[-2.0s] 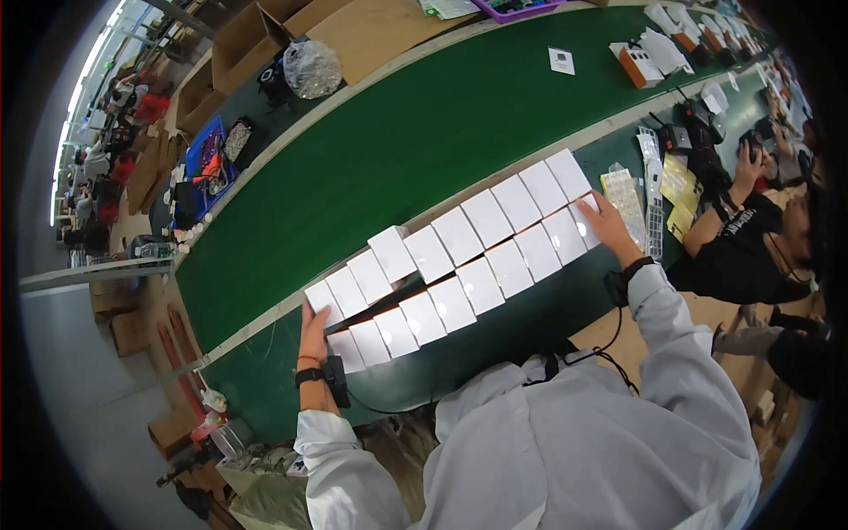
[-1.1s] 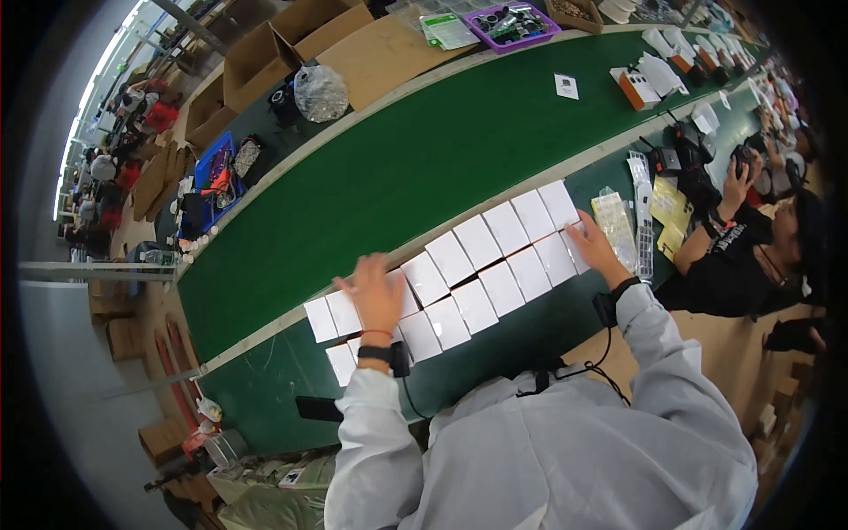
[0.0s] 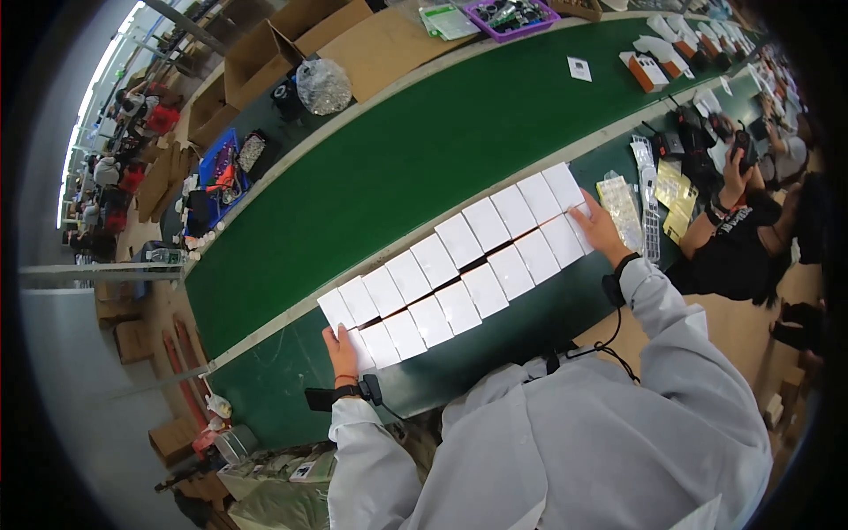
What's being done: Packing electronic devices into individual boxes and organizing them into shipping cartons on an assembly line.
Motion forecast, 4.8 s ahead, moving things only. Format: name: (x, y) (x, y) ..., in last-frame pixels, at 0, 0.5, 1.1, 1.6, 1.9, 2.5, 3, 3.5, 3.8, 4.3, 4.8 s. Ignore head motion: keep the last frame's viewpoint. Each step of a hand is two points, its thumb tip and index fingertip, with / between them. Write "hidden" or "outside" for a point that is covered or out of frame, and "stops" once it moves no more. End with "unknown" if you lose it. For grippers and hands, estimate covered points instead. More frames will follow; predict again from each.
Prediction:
row of five white and orange boxes: hidden hidden (504, 466) (508, 447) (512, 444) (508, 451) (510, 467) (539, 481) (587, 378) (547, 295) (549, 278)
left hand: (339, 326)/(336, 326) (442, 405)/(434, 403) (559, 467)/(558, 465) (489, 445)/(481, 453) (501, 450)/(495, 456) (498, 454)/(485, 453) (498, 483)/(488, 481) (507, 499)/(494, 496) (536, 400)/(512, 393) (491, 343)/(467, 341) (495, 477)/(496, 474)
right hand: (571, 211)/(577, 188) (580, 251)/(582, 229) (555, 431)/(548, 427) (518, 438)/(524, 432) (530, 431)/(539, 427) (530, 427)/(531, 430) (530, 449)/(529, 443) (573, 450)/(576, 423) (624, 334)/(625, 317) (597, 268)/(601, 247) (519, 443)/(515, 438)

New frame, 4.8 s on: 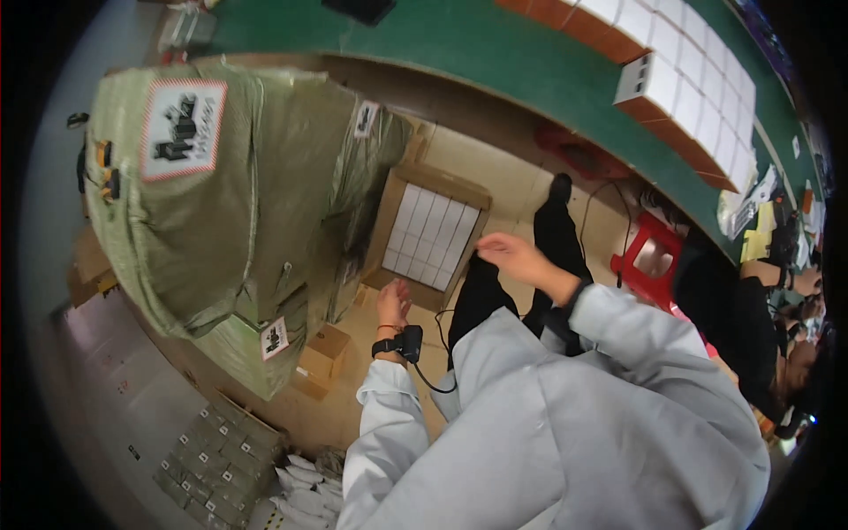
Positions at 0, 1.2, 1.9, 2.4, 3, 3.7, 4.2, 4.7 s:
left hand: (397, 282)/(399, 281) (449, 183)/(445, 171) (451, 175)/(446, 163) (446, 174)/(440, 163) (440, 160)/(433, 149) (432, 209)/(423, 200) (412, 196)/(402, 188) (408, 221)/(391, 222)
right hand: (482, 255)/(478, 248) (492, 212)/(500, 203) (501, 210)/(507, 200) (498, 214)/(503, 203) (496, 205)/(499, 194) (491, 246)/(492, 235) (477, 234)/(476, 223) (467, 244)/(473, 237)

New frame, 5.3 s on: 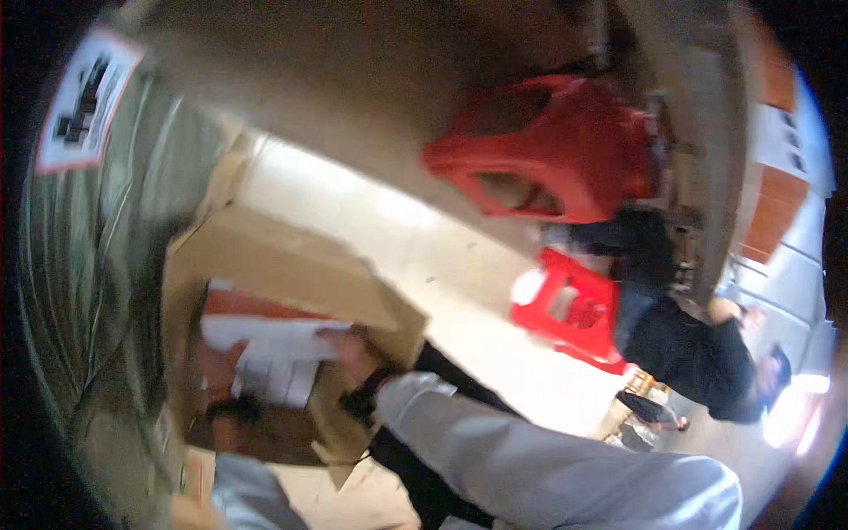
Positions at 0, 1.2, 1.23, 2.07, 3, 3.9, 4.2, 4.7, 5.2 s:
row of five white and orange boxes: (276, 325) (735, 4) (733, 4) hidden hidden hidden hidden hidden hidden
right hand: (305, 347)/(305, 333) (822, 324)/(818, 228) (819, 334)/(820, 245) (738, 248)/(743, 229) unknown

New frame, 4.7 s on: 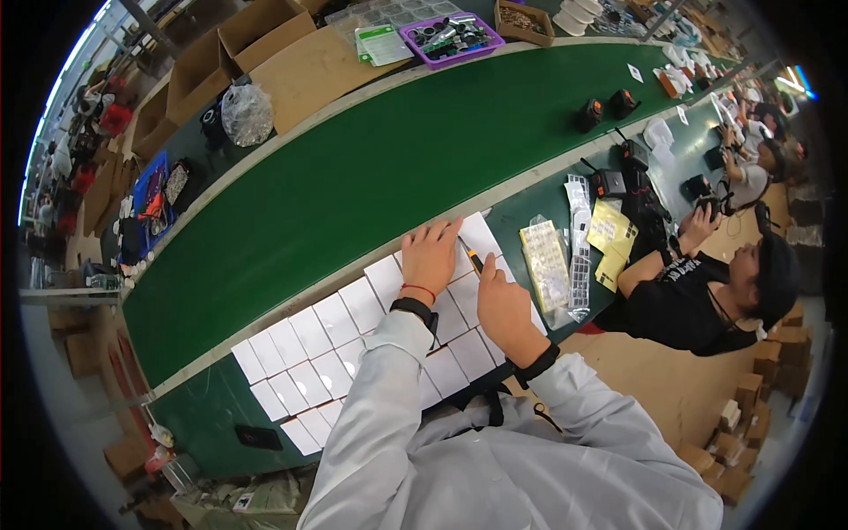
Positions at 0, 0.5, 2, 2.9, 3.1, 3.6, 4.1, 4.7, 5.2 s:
yellow and black utility knife: (473, 258) (479, 272) (417, 290) (401, 308) (395, 302) (389, 300) (366, 325) (365, 338) (339, 327)
left hand: (448, 242)/(458, 220) (441, 241)/(450, 219) (399, 262)/(407, 242) (374, 260)/(380, 244) (367, 269)/(376, 256) (381, 267)/(381, 264) (344, 280)/(355, 270) (322, 291)/(331, 275) (318, 303)/(330, 287)
right hand: (488, 286)/(495, 256) (492, 305)/(497, 277) (433, 321)/(436, 287) (423, 340)/(425, 306) (412, 332)/(414, 297) (406, 329)/(407, 297) (393, 354)/(391, 318) (387, 366)/(386, 333) (357, 355)/(358, 325)

